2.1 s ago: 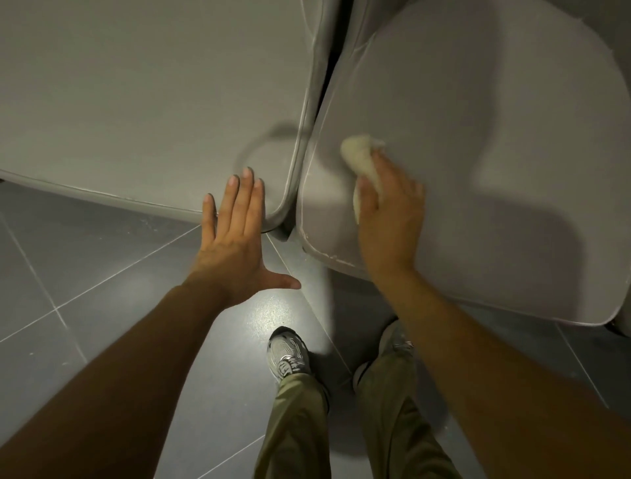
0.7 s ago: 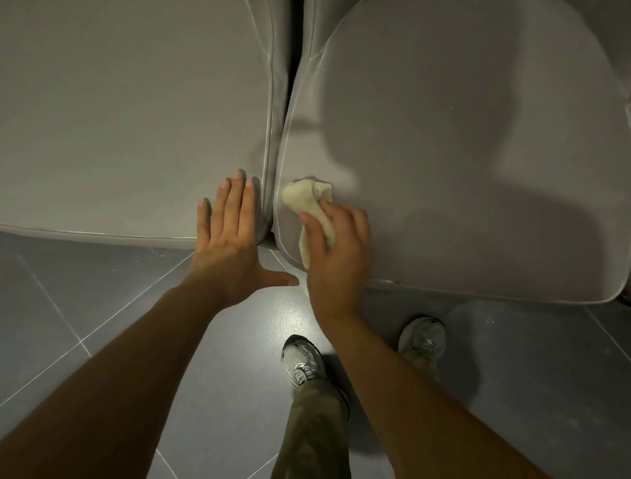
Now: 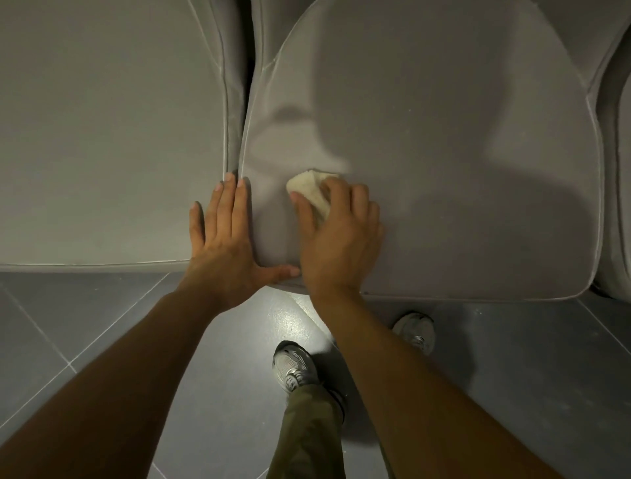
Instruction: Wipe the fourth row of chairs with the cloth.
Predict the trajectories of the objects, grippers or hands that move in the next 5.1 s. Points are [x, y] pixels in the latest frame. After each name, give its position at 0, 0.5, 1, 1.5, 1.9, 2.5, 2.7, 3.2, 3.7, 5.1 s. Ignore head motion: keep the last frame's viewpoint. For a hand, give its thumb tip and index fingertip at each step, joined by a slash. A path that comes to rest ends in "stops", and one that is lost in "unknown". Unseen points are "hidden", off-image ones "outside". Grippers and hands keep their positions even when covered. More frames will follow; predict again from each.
small cream cloth: [314, 192] [381, 230] [293, 225] [504, 238] [419, 179] [459, 103] [455, 108] [529, 95] [341, 27] outside
left hand: [309, 268]/[244, 184] [313, 275]/[251, 184] [313, 286]/[253, 189] [355, 290]/[300, 177] [406, 269]/[346, 166] [431, 242]/[362, 131] [427, 223]/[352, 132] [397, 181]/[327, 81] [357, 124]/[299, 25] outside
right hand: [295, 193]/[323, 190] [382, 245]/[389, 222] [295, 237]/[297, 212] [511, 243]/[515, 243] [414, 198]/[424, 172] [458, 122]/[470, 93] [461, 130]/[461, 94] [533, 95]/[545, 71] [347, 47]/[347, 19] outside

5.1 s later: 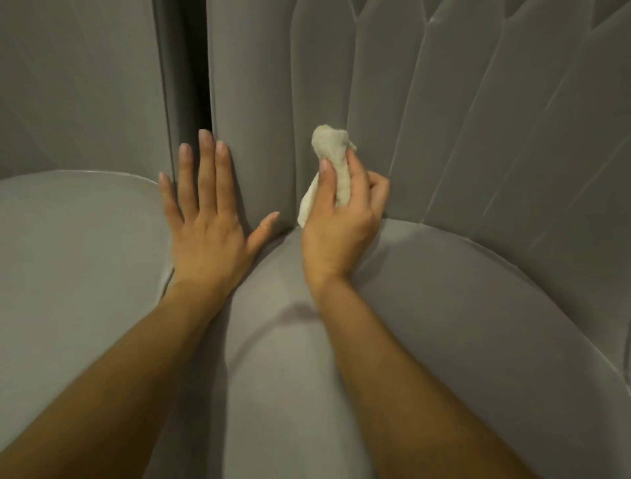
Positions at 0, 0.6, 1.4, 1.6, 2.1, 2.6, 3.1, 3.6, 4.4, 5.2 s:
small cream cloth: [331, 163] [307, 94] [302, 91] outside outside outside outside outside outside outside
left hand: [277, 206]/[208, 138] [282, 186]/[214, 100] [287, 190]/[219, 99] [286, 188]/[219, 97] [285, 188]/[217, 91] [311, 142]/[226, 2] [325, 53]/outside [323, 53]/outside outside outside
right hand: [324, 166]/[345, 153] [302, 98]/[331, 61] [294, 98]/[315, 68] outside outside outside outside outside outside outside

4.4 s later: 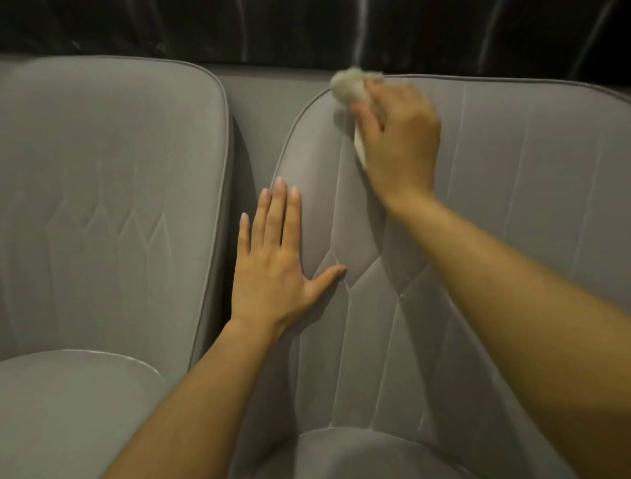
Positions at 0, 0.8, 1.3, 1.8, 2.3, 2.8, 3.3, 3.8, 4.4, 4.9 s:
small cream cloth: [354, 92] [382, 120] [418, 61] [358, 203] [354, 230] [358, 244] [358, 242] [345, 227] [350, 281] [362, 303]
left hand: [342, 261]/[290, 185] [340, 264]/[289, 191] [342, 263]/[291, 190] [335, 279]/[287, 207] [333, 279]/[289, 208] [333, 279]/[290, 209] [323, 306]/[281, 235] [313, 316]/[273, 251] [302, 333]/[263, 273] [297, 356]/[258, 297]
right hand: [356, 94]/[362, 80] [383, 131]/[390, 123] [430, 45]/[426, 48] [358, 214]/[365, 197] [356, 245]/[365, 226] [359, 256]/[366, 240] [361, 258]/[367, 245] [346, 242]/[354, 222] [350, 296]/[362, 275] [361, 319]/[373, 296]

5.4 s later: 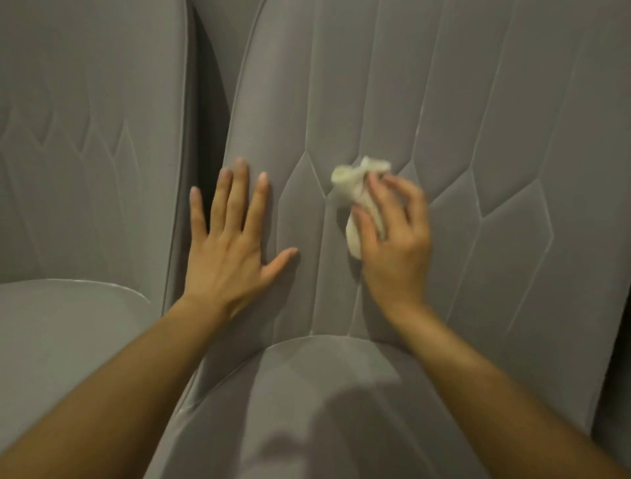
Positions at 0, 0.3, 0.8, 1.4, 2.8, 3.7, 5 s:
small cream cloth: [356, 190] [351, 176] [427, 35] outside [343, 250] [414, 207] [445, 191]
left hand: [297, 244]/[259, 167] [326, 187]/[292, 109] [358, 108]/[326, 22] [354, 117]/[328, 34] [307, 256]/[308, 204] [345, 269]/[341, 207] [366, 255]/[371, 152]
right hand: [361, 203]/[374, 175] [359, 199]/[362, 166] [433, 49]/outside outside [349, 265]/[350, 242] [422, 224]/[434, 195] [450, 212]/[465, 181]

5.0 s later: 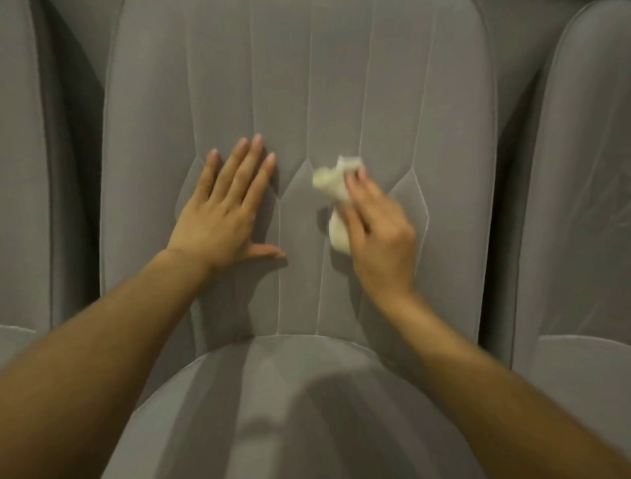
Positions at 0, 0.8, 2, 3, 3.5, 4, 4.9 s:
small cream cloth: [336, 186] [344, 36] [414, 5] [361, 268] [297, 313] [384, 237] [325, 313]
left hand: [278, 254]/[266, 152] [305, 207]/[256, 94] [339, 193]/[295, 89] [252, 296]/[252, 205] [244, 324]/[243, 243] [290, 331]/[278, 254] [308, 329]/[297, 247]
right hand: [344, 204]/[352, 174] [351, 60]/[366, 18] [425, 20]/outside [374, 291]/[374, 258] [312, 329]/[299, 300] [394, 261]/[400, 226] [336, 333]/[333, 299]

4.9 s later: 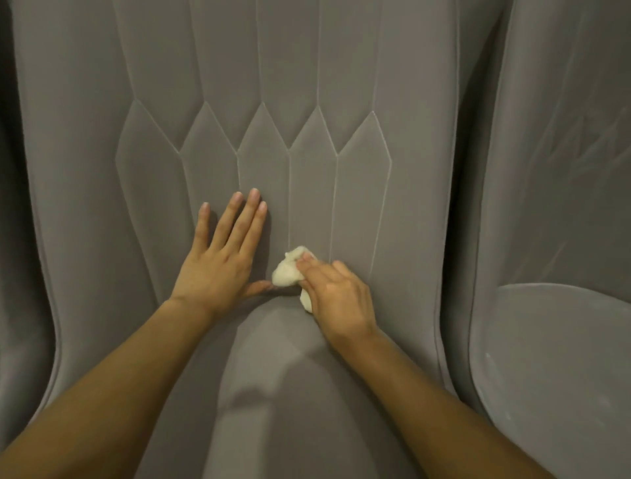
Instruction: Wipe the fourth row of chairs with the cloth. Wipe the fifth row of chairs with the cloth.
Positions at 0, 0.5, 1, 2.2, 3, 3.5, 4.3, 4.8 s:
small cream cloth: [293, 271] [370, 272] outside outside outside outside [614, 350] [538, 290]
left hand: [276, 288]/[259, 203] [343, 269]/[318, 170] [381, 208]/[369, 68] [595, 268]/[505, 75] outside outside/[600, 332] outside/[547, 319] [630, 416]/[504, 342]
right hand: [306, 290]/[301, 256] [390, 287]/[386, 262] outside outside outside outside outside/[616, 342] [556, 298]/[540, 281]

